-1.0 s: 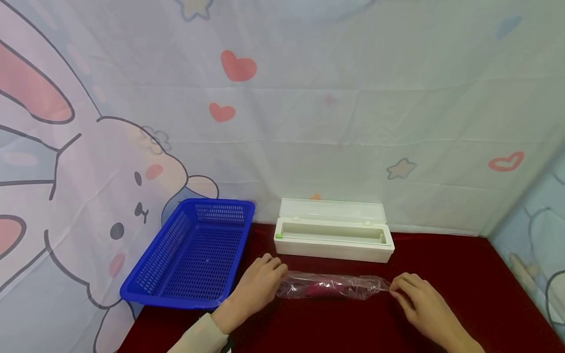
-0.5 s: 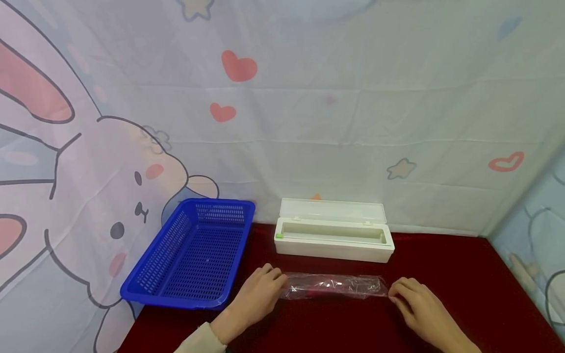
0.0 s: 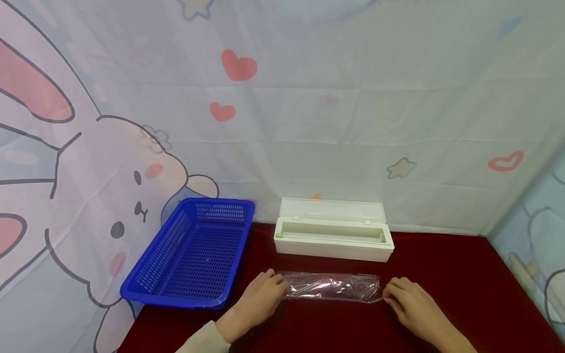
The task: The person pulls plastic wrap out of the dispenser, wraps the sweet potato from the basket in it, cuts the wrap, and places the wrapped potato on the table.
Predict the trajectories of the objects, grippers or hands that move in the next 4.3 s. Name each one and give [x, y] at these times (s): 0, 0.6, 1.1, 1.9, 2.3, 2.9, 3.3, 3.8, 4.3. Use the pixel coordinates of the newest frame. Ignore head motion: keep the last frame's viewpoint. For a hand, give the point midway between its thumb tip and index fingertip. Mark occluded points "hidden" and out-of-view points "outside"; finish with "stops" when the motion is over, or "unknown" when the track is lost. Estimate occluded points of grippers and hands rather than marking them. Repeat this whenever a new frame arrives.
left hand: [283, 286] [285, 286] [288, 283] [306, 272] [312, 273] [313, 279] [308, 277] stops
right hand: [376, 292] [374, 292] [371, 280] [345, 273] [337, 275] [338, 277] [340, 280] [340, 283] [342, 284]

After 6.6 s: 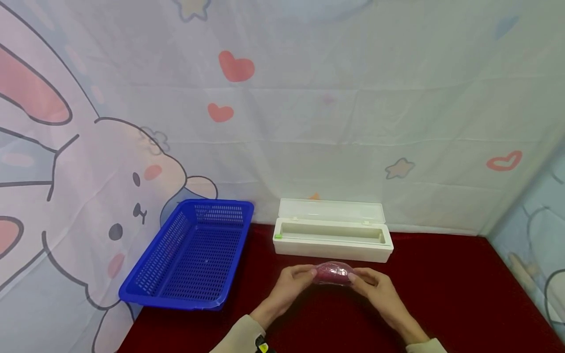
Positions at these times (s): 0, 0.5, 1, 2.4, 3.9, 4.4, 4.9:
purple sweet potato: [333, 274] [333, 274] [331, 276] [332, 279] [332, 283] [330, 285] hidden
clear plastic wrap sheet: [333, 274] [333, 274] [331, 276] [332, 279] [332, 283] [330, 285] hidden

